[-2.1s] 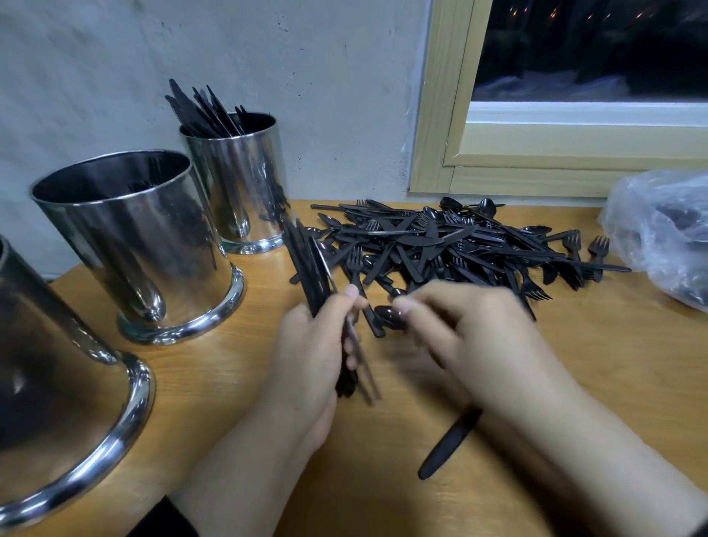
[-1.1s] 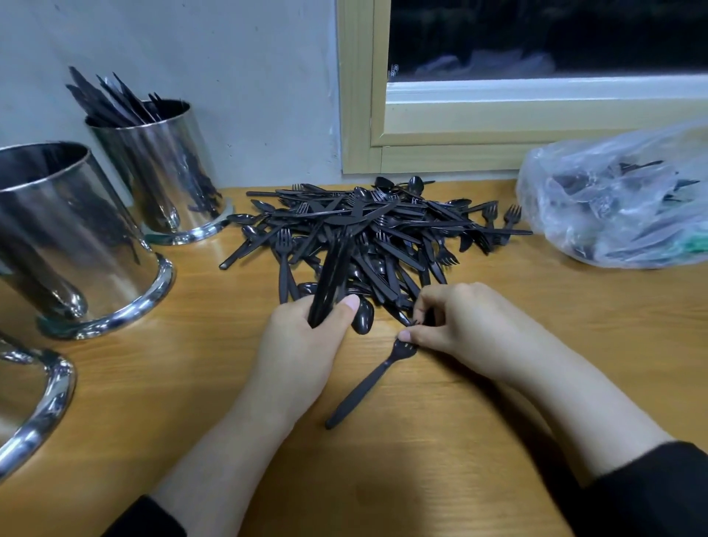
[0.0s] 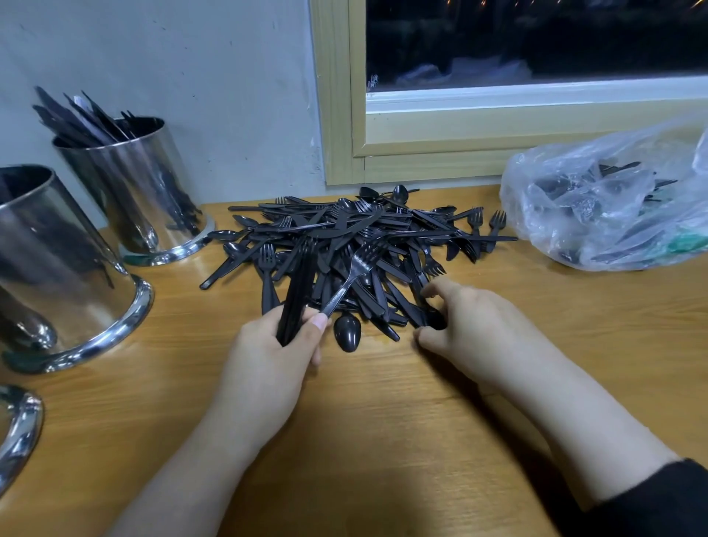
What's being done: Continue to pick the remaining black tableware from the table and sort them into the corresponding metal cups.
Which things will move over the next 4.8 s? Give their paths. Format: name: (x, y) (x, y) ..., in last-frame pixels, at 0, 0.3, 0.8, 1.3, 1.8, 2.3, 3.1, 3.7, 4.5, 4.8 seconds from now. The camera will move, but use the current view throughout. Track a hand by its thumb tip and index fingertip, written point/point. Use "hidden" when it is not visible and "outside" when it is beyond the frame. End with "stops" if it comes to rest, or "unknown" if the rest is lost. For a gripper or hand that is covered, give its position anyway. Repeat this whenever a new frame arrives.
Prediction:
bunch of black plastic knives: (294, 304) (293, 302) (281, 294) (314, 292) (331, 298) (331, 304) (310, 284) (280, 277) (306, 280) (322, 285)
black plastic fork: (341, 292) (340, 289) (326, 275) (362, 280) (390, 287) (390, 285) (354, 263) (329, 249) (357, 262) (375, 274)
black plastic fork: (421, 292) (433, 278) (458, 241) (395, 296) (390, 303) (392, 302) (361, 269) (333, 253) (361, 269) (377, 283)
black plastic fork: hidden hidden hidden hidden hidden hidden (433, 258) (462, 227) (389, 277) (389, 286)
left hand: (319, 312)/(323, 342) (316, 309)/(319, 343) (306, 301)/(312, 338) (341, 303)/(352, 313) (358, 310)/(374, 322) (358, 303)/(369, 303) (336, 284)/(351, 290) (308, 274)/(318, 308) (329, 283)/(350, 309) (353, 294)/(349, 343)
right hand: (408, 332)/(419, 294) (439, 306)/(432, 295) (455, 252)/(447, 228) (428, 254)/(426, 276) (420, 258)/(419, 230) (426, 255)/(436, 268) (439, 269)/(444, 252) (509, 217)/(497, 212) (430, 249)/(414, 219) (429, 247)/(416, 219)

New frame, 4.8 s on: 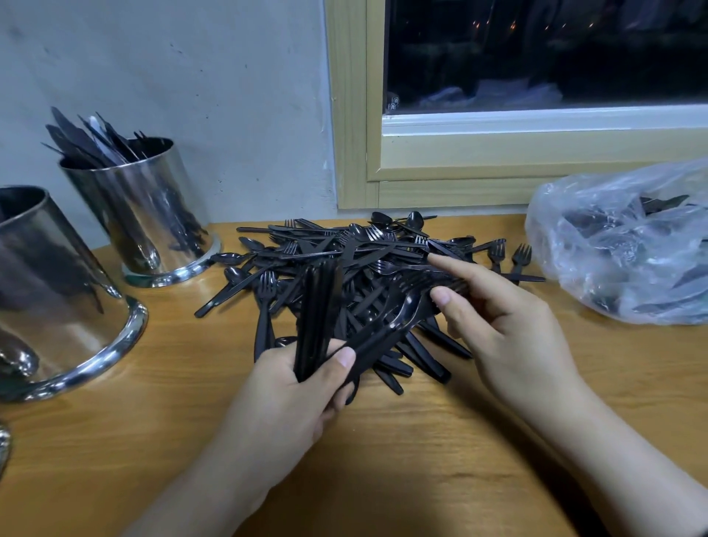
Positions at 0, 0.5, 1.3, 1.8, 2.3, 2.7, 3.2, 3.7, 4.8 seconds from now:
bunch of black plastic knives: (313, 332) (335, 344) (262, 318) (260, 318) (261, 319) (280, 325) (293, 330) (269, 324) (274, 322)
black plastic fork: (371, 330) (376, 338) (301, 296) (301, 295) (301, 296) (320, 309) (337, 311) (312, 305) (311, 307)
black plastic fork: (376, 333) (378, 339) (302, 296) (302, 295) (302, 296) (322, 310) (340, 312) (313, 305) (312, 307)
black plastic fork: (389, 338) (382, 337) (303, 296) (304, 295) (303, 296) (324, 310) (342, 312) (315, 305) (313, 307)
black plastic fork: hidden hidden hidden (400, 315) (361, 319) (339, 313) (347, 311) (317, 305) (315, 308)
black plastic fork: hidden hidden hidden hidden hidden hidden hidden (449, 286) (410, 273)
left hand: (348, 344)/(338, 406) (362, 349)/(365, 385) (295, 319)/(309, 334) (295, 320)/(310, 331) (294, 323)/(308, 325) (311, 329)/(325, 329) (325, 331)/(345, 326) (307, 328)/(325, 331) (305, 325)/(323, 333)
right hand: (438, 295)/(425, 260) (438, 289)/(433, 314) (363, 302)/(375, 309) (402, 314)/(391, 320) (351, 320)/(355, 336) (338, 336)/(337, 315) (349, 321)/(341, 341) (451, 284)/(451, 273) (411, 284)/(413, 297)

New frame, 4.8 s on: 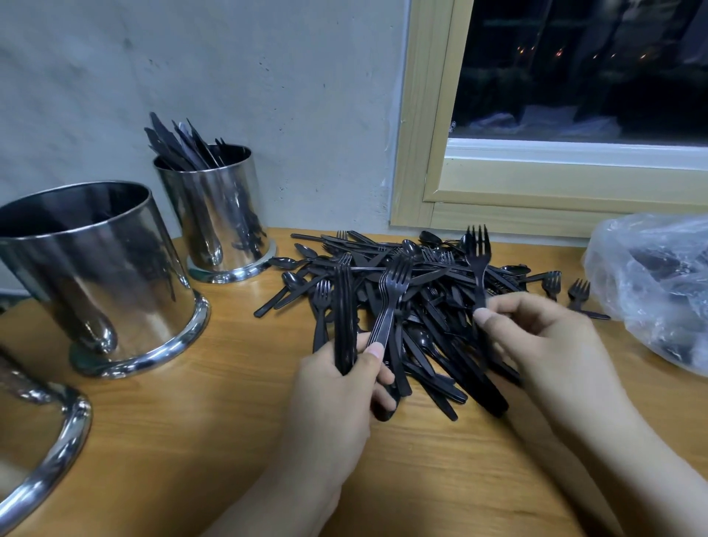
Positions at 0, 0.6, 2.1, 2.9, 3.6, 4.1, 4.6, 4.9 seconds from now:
bunch of black plastic knives: (345, 332) (370, 342) (247, 307) (288, 326) (175, 363) outside outside outside
black plastic fork: (382, 322) (406, 331) (262, 296) (315, 310) (187, 348) (1, 142) hidden hidden
black plastic fork: (383, 322) (408, 331) (264, 295) (317, 310) (187, 348) (1, 142) hidden hidden
black plastic fork: (384, 322) (409, 332) (266, 296) (319, 311) (187, 348) (1, 142) hidden hidden
black plastic fork: (386, 323) (412, 332) (267, 296) (321, 311) (187, 348) (1, 142) hidden hidden
black plastic fork: (480, 299) (416, 330) (269, 297) (322, 312) (187, 348) (1, 142) hidden hidden
black plastic fork: hidden hidden (334, 296) (324, 312) (187, 348) (1, 142) hidden hidden
left hand: (373, 339)/(393, 349) (397, 353)/(419, 352) (265, 314)/(278, 316) (309, 334)/(328, 329) (154, 376)/(187, 404) outside outside outside
right hand: (480, 310)/(481, 323) (418, 341)/(408, 357) (334, 303)/(334, 334) (321, 314)/(321, 340) (197, 253)/(209, 285) (6, 57)/outside outside outside

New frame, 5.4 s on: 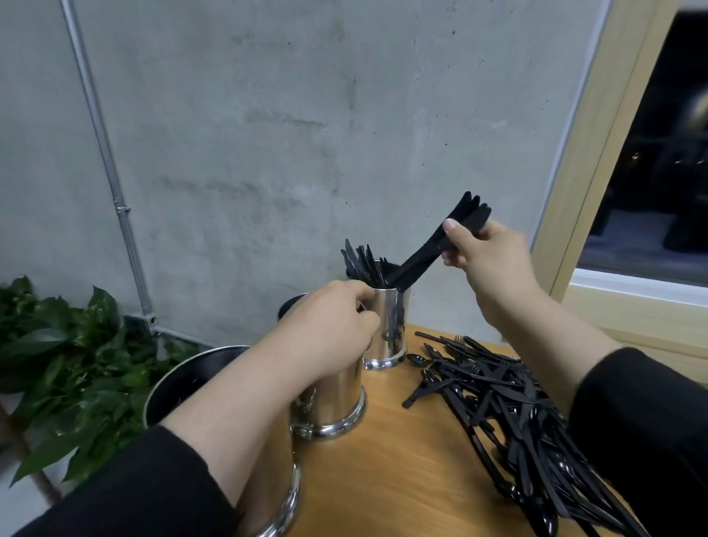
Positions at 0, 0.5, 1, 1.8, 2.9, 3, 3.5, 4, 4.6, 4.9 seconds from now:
bunch of black plastic knives: (434, 246) (388, 269) (388, 269) hidden hidden hidden hidden hidden hidden hidden
black plastic spoon: hidden hidden (495, 462) (537, 487) (555, 489) (523, 462) (488, 441) (469, 457) (532, 496) (524, 492)
black plastic spoon: hidden hidden hidden hidden hidden hidden (606, 514) (597, 512) (562, 475) (549, 476)
black plastic knife: hidden hidden hidden hidden hidden hidden hidden (598, 494) (565, 460) (559, 477)
left hand: (367, 311)/(382, 289) (399, 295)/(414, 278) (554, 490)/(507, 420) (577, 501)/(537, 493) (527, 461)/(529, 466) (498, 434)/(506, 435) (467, 419)/(475, 420) (480, 430)/(486, 424) (531, 443)/(538, 466) (518, 441)/(535, 462)
right hand: (448, 223)/(443, 233) (399, 268)/(429, 255) (612, 474)/(599, 458) (611, 535)/(621, 530) (619, 490)/(624, 501) (604, 509)/(608, 510) (597, 513)/(606, 521) (622, 506)/(631, 530) (591, 479)/(573, 462) (573, 500)/(554, 485)

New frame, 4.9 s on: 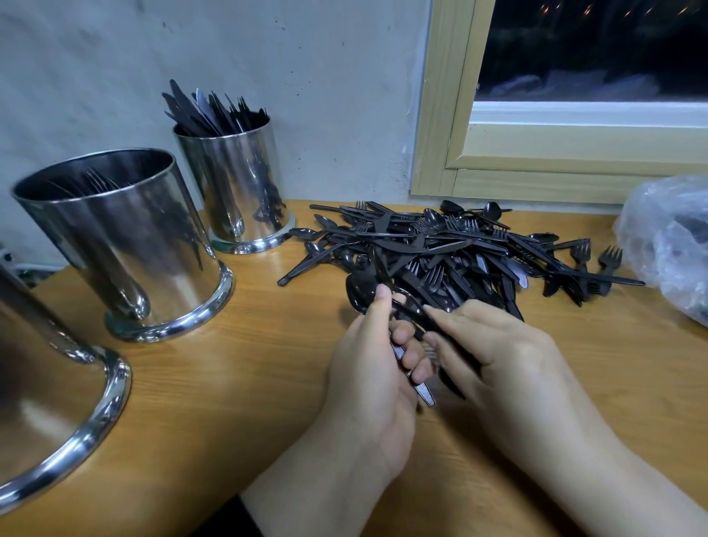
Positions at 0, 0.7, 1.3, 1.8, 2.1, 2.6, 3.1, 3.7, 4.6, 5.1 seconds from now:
black plastic spoon: (391, 341) (388, 336) (377, 335) (372, 342) (356, 333) (353, 331) (372, 326) (375, 326) (391, 333) (373, 320)
black plastic spoon: (415, 318) (420, 309) (399, 313) (392, 321) (372, 319) (370, 326) (387, 324) (389, 321) (397, 330) (379, 323)
black plastic spoon: hidden hidden hidden hidden hidden hidden (471, 338) (473, 348) (438, 322) (397, 317)
black plastic knife: (426, 316) (442, 307) (442, 321) (442, 332) (434, 294) (455, 316) (453, 320) (453, 320) hidden hidden
left hand: (384, 288)/(405, 307) (400, 299)/(420, 315) (409, 315)/(427, 306) (382, 300)/(418, 304) (361, 293)/(402, 290) (366, 283)/(392, 311) (412, 296)/(417, 332) (416, 305)/(419, 333) (431, 289)/(449, 329) (389, 291)/(421, 314)
right hand: (435, 337)/(420, 326) (455, 318)/(438, 297) (429, 339)/(405, 293) (439, 343)/(426, 310) (464, 313)/(449, 301) (458, 313)/(446, 307) (492, 341)/(494, 332) (487, 349)/(501, 345) (438, 334)/(442, 326) (474, 308)/(485, 328)

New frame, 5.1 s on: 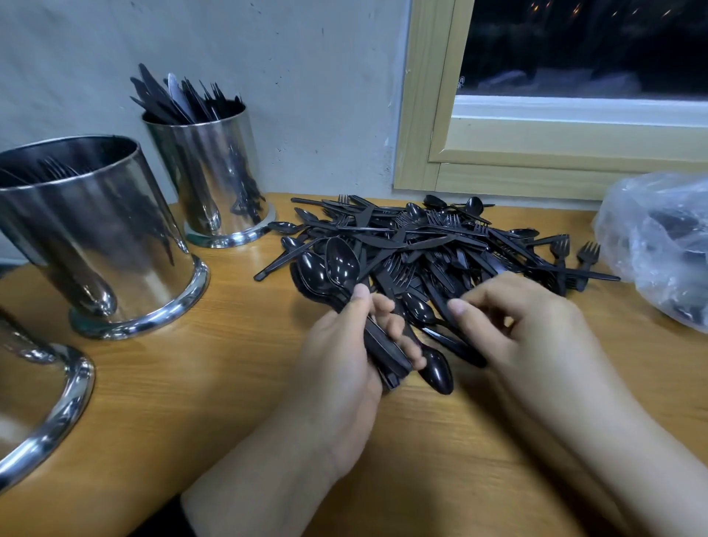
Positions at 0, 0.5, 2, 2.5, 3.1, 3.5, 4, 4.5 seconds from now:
black plastic spoon: (346, 316) (353, 316) (389, 316) (405, 328) (416, 334) (419, 344) (425, 372) (376, 301)
black plastic spoon: (353, 318) (357, 316) (395, 316) (437, 350) (439, 354) (437, 359) (436, 373) (379, 301)
black plastic spoon: (371, 312) (372, 319) (409, 325) (439, 352) (442, 356) (446, 361) (453, 376) (383, 304)
left hand: (363, 285)/(395, 309) (384, 289)/(397, 313) (414, 303)/(437, 333) (436, 307)/(479, 345) (447, 315)/(502, 356) (459, 325)/(505, 397) (498, 394)/(512, 444) (413, 306)/(408, 335)
right hand: (448, 303)/(459, 323) (460, 335)/(476, 347) (443, 301)/(443, 299) (463, 291)/(463, 316) (466, 296)/(456, 309) (457, 296)/(446, 321) (450, 308)/(419, 291) (461, 299)/(461, 302)

